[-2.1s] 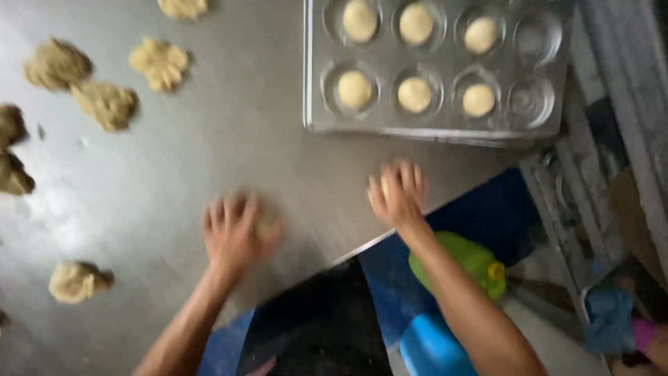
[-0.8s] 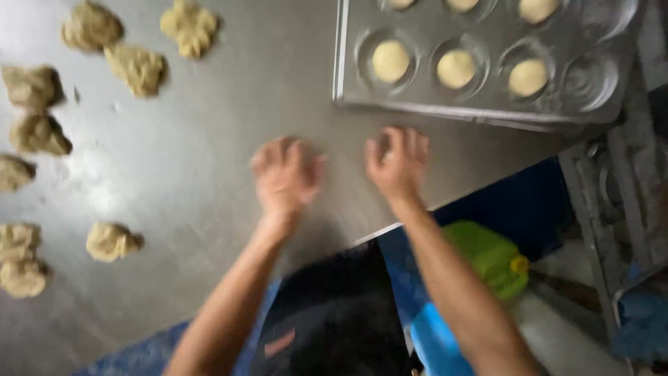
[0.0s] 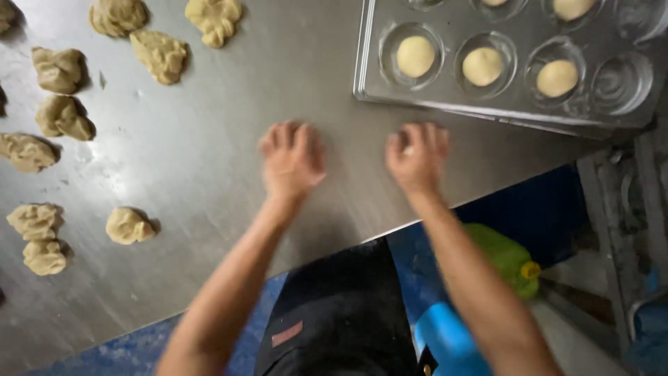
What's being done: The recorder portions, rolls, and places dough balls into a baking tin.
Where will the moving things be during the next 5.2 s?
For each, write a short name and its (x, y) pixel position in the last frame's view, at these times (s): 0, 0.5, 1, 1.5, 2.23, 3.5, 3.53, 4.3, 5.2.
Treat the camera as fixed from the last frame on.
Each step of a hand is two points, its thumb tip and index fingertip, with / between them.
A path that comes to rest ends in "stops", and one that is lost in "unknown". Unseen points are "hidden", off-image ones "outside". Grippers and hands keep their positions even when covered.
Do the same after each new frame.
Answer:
piece of dough: (296, 153) (321, 174) (306, 187) (281, 160) (296, 158) outside stops
piece of dough: (411, 150) (389, 173) (407, 188) (426, 161) (416, 168) outside stops
piece of dough: (160, 54) (160, 54) (160, 54) (160, 54) (160, 54) (160, 54) (160, 54) (161, 73) (307, 171)
piece of dough: (214, 19) (214, 19) (214, 19) (214, 19) (214, 19) (214, 19) (214, 19) (211, 38) (370, 173)
left hand: (319, 143)/(308, 129) (340, 169)/(334, 150) (325, 191)/(325, 172) (298, 150)/(295, 139) (313, 177)/(292, 137) outside outside (165, 62)/(157, 64) (331, 176)/(316, 146)
right hand: (395, 137)/(405, 130) (369, 165)/(377, 157) (390, 182)/(394, 178) (411, 155)/(422, 146) (406, 184)/(438, 149) outside outside (225, 44)/(219, 31) (350, 169)/(365, 156)

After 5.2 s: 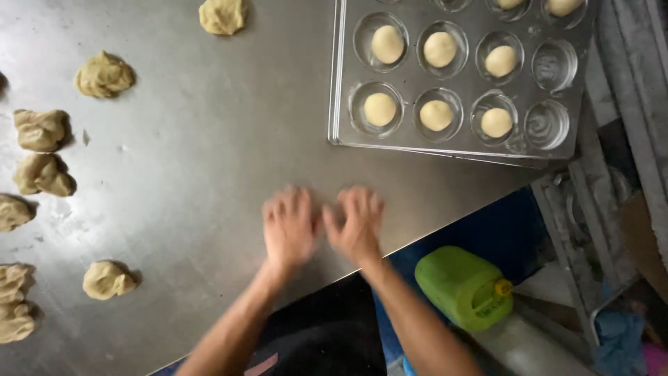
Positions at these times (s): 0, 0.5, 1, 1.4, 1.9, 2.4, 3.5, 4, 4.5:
piece of dough: (293, 215) (295, 243) (271, 231) (277, 232) (290, 189) (314, 181) (285, 187) (306, 206) (304, 207)
piece of dough: (353, 214) (374, 235) (403, 214) (403, 221) (407, 199) (389, 190) (404, 192) (400, 205) (396, 207)
left hand: (316, 219)/(301, 192) (312, 251)/(310, 229) (297, 229)/(291, 213) (300, 231)/(300, 209) (314, 189)/(309, 172) (334, 177)/(329, 162) (306, 182)/(304, 172) (306, 236)/(282, 210) (315, 212)/(314, 200)
right hand: (334, 211)/(347, 199) (363, 226)/(369, 217) (389, 210)/(398, 206) (389, 216)/(398, 210) (394, 188)/(403, 185) (370, 178)/(383, 169) (392, 182)/(400, 177) (384, 200)/(395, 188) (396, 213)/(403, 199)

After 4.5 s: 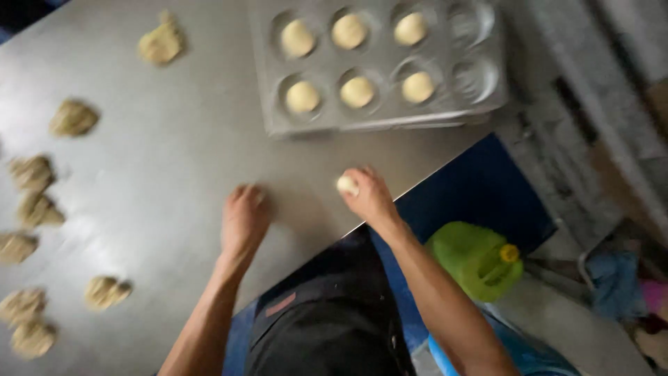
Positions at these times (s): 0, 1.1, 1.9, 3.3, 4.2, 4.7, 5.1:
piece of dough: (254, 198) (467, 18) stops
piece of dough: (348, 185) (472, 77) stops
left hand: (263, 201)/(261, 191) (446, 31)/outside (457, 30)/outside outside outside outside (346, 112)/(316, 81)
right hand: (343, 190)/(347, 176) (511, 41)/(520, 15) (473, 20)/outside outside (356, 21)/outside (358, 39)/(338, 20) (356, 131)/(345, 80)

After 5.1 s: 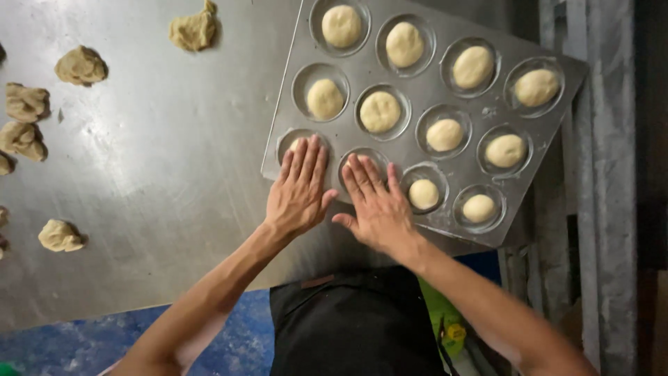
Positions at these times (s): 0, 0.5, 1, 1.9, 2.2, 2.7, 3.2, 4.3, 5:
metal twelve-cup baking tin: (415, 120) (415, 120) (415, 120) (415, 120) (415, 120) (410, 114) (414, 115) (417, 137) (414, 126)
left hand: (336, 192)/(321, 149) (345, 201)/(332, 160) (390, 218)/(382, 172) (460, 212)/(468, 161) (432, 236)/(441, 190) (316, 133)/(297, 98) (326, 102)/(334, 87) (336, 146)/(321, 98) (276, 133)/(273, 128)
right hand: (334, 218)/(347, 166) (382, 228)/(401, 180) (391, 227)/(421, 181) (440, 235)/(481, 200) (485, 223)/(502, 194) (508, 207)/(515, 205) (507, 218)/(515, 211) (362, 210)/(375, 174) (509, 208)/(519, 206)

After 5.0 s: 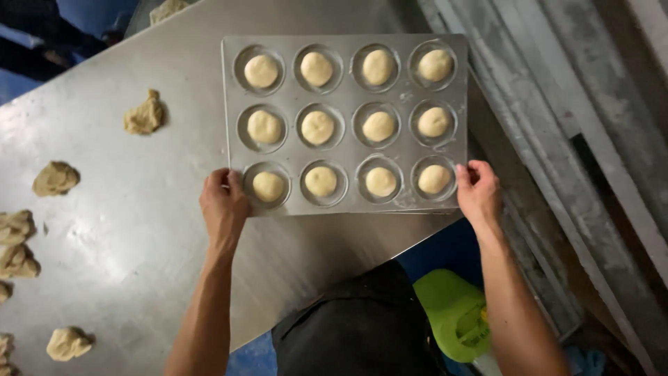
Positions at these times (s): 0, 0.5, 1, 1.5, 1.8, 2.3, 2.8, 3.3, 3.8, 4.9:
metal twelve-cup baking tin: (347, 125) (344, 125) (346, 123) (351, 135) (454, 144) (610, 142) (605, 129) hidden hidden hidden
piece of dough: (55, 179) (55, 179) (55, 179) (55, 179) (55, 179) (55, 179) (55, 179) (55, 179) (71, 193) (177, 289)
piece of dough: (145, 115) (145, 115) (145, 115) (145, 115) (145, 115) (145, 115) (145, 115) (145, 115) (127, 163) (283, 274)
left hand: (233, 172)/(231, 170) (231, 173)/(226, 172) (231, 171)/(226, 170) (197, 173)/(210, 189) (259, 112)/(266, 156) outside/(493, 11) (348, 40)/(350, 46) (88, 203)/(66, 198) (64, 198)/(69, 200) (186, 284)/(171, 268)
right hand: (461, 167)/(469, 162) (426, 69)/(448, 37) (469, 135)/(477, 127) (505, 191)/(497, 206) (597, 273)/(563, 285) outside/(667, 279) (521, 234)/(508, 236) (311, 124)/(317, 105) (128, 167)/(122, 146) (271, 258)/(282, 255)

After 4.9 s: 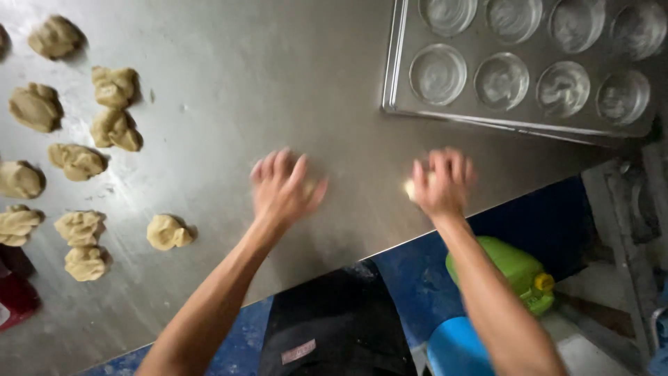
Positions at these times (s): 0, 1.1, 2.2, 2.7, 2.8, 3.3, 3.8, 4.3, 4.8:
piece of dough: (303, 188) (301, 198) (324, 194) (312, 182) (321, 155) (319, 172) (427, 76) (440, 70) (440, 70)
piece of dough: (420, 188) (430, 205) (421, 206) (449, 183) (436, 166) (438, 181) (545, 103) (539, 55) (415, 122)
left hand: (319, 181)/(304, 160) (313, 210)/(313, 189) (336, 207)/(340, 189) (326, 176)/(320, 165) (342, 148)/(340, 139) (339, 177)/(324, 144) (445, 90)/(453, 66) (377, 106)/(360, 61) (100, 258)/(65, 252)
right hand: (414, 168)/(427, 164) (417, 198)/(426, 193) (406, 205)/(410, 198) (431, 174)/(441, 170) (415, 153)/(427, 149) (422, 183)/(445, 161) (508, 128)/(525, 101) (505, 72)/(519, 31) (235, 177)/(225, 146)

